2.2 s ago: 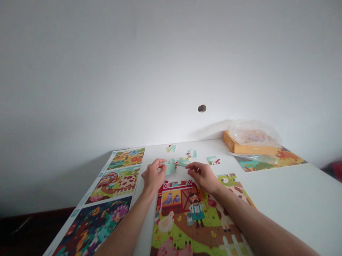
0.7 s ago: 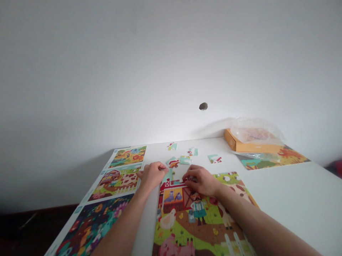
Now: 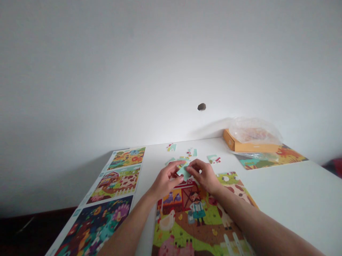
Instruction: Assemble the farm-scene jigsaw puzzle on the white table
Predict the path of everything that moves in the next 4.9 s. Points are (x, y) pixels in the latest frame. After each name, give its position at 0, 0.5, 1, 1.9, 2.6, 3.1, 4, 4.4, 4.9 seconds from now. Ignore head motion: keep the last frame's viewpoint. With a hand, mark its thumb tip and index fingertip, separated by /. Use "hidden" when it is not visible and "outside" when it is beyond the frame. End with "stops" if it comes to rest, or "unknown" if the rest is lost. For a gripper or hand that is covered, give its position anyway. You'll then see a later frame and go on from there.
mint-green sky puzzle piece: (184, 172) (183, 170) (183, 167) (226, 165) (197, 171) (201, 163) (190, 172) stops
left hand: (184, 177)/(185, 162) (184, 180)/(182, 163) (183, 176)/(180, 166) (191, 196)/(193, 186) (186, 184)/(187, 163) (178, 172)/(183, 165) (184, 178)/(188, 165) (180, 174)/(185, 163) (177, 172)/(182, 164)
right hand: (187, 168)/(189, 170) (187, 173)/(185, 164) (189, 167)/(188, 161) (230, 165)/(226, 160) (199, 170)/(196, 162) (206, 159)/(202, 155) (197, 172)/(192, 166) stops

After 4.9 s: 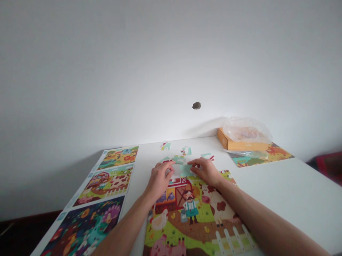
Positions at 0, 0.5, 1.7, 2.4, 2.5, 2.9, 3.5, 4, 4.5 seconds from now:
mint-green sky puzzle piece: (185, 170) (199, 163) (210, 167) stops
left hand: (171, 171)/(176, 163) (172, 172)/(177, 165) (184, 191)/(186, 181) (184, 191)/(186, 181) (185, 191)/(186, 181) (184, 191)/(186, 181) (184, 191)/(186, 182) (182, 185)/(183, 177) (164, 167)/(162, 163)
right hand: (192, 169)/(188, 164) (205, 160)/(201, 157) (215, 164)/(211, 161) (211, 167)/(211, 162) (210, 170)/(210, 162) (209, 173)/(209, 163) (205, 165)/(210, 157) (206, 157)/(210, 155) (204, 159)/(205, 160)

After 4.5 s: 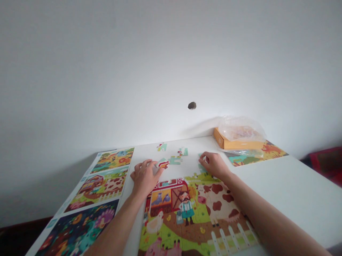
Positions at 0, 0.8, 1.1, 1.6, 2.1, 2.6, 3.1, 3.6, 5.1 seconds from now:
barn roof peak puzzle piece: (162, 164) (180, 170) (181, 171) (180, 170) (165, 163) (164, 163) (166, 163) (168, 171) (168, 174)
left hand: (161, 168)/(158, 164) (175, 173)/(177, 166) (177, 176)/(178, 167) (173, 171)/(176, 166) (158, 162)/(159, 157) (158, 161)/(159, 157) (160, 162)/(160, 157) (164, 167)/(166, 164) (170, 178)/(173, 171)
right hand: (201, 159)/(201, 160) (188, 184)/(182, 162) (187, 175)/(183, 168) (188, 172)/(184, 163) (194, 161)/(191, 158) stops

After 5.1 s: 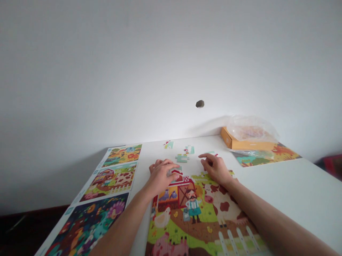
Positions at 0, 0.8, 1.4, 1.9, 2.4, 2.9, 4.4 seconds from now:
mint and yellow-green puzzle piece: (182, 159) (182, 158) (172, 162) (165, 163) (183, 166) (187, 167) (189, 167)
left hand: (177, 175)/(180, 168) (179, 173)/(181, 161) (167, 165)/(167, 162) (164, 166)/(161, 162) (180, 170)/(181, 164) (192, 196)/(197, 175) (180, 170)/(182, 166)
right hand: (203, 161)/(199, 158) (202, 161)/(198, 160) (202, 162)/(198, 161) (202, 162)/(198, 161) (194, 175)/(192, 174) (194, 178)/(194, 178) (197, 166)/(200, 171)

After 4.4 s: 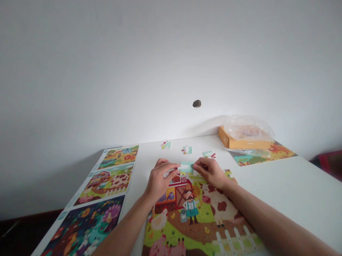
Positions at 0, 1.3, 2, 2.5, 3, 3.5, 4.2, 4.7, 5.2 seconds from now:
mint and yellow-green puzzle piece: (186, 168) (186, 167) (185, 167) (195, 166) (197, 167) (197, 168) (196, 169) stops
left hand: (177, 171)/(180, 166) (176, 169)/(178, 165) (176, 169)/(179, 166) (187, 185)/(191, 170) (188, 191)/(197, 178) (189, 191)/(197, 178) unknown
right hand: (194, 166)/(197, 171) (194, 166)/(192, 166) (194, 165)/(193, 165) (200, 161)/(196, 159) (200, 168)/(198, 162) (200, 169)/(197, 163) (203, 168)/(197, 166) (200, 168)/(197, 167) (212, 156)/(211, 149)

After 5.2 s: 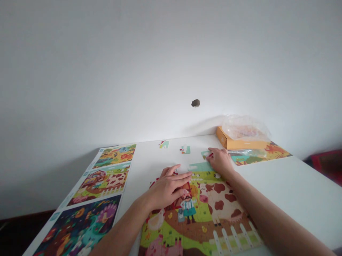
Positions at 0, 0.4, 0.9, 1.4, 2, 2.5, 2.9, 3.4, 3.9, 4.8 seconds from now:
mint puzzle piece with red roof edge: (207, 155) (207, 154) (189, 166) (185, 171) (177, 165) (163, 159) (161, 171) (160, 172) stops
left hand: (186, 192)/(195, 177) (186, 192)/(194, 177) (179, 177)/(181, 158) (178, 176)/(181, 165) (173, 169)/(174, 158) (160, 160)/(159, 153) (158, 164)/(160, 166) (156, 167)/(159, 169) (161, 168)/(161, 169) (161, 170)/(162, 169)
right hand: (210, 156)/(209, 149) (208, 157)/(208, 147) (192, 165)/(193, 166) (190, 169)/(190, 170) (192, 169)/(190, 167) (193, 169)/(191, 167) stops

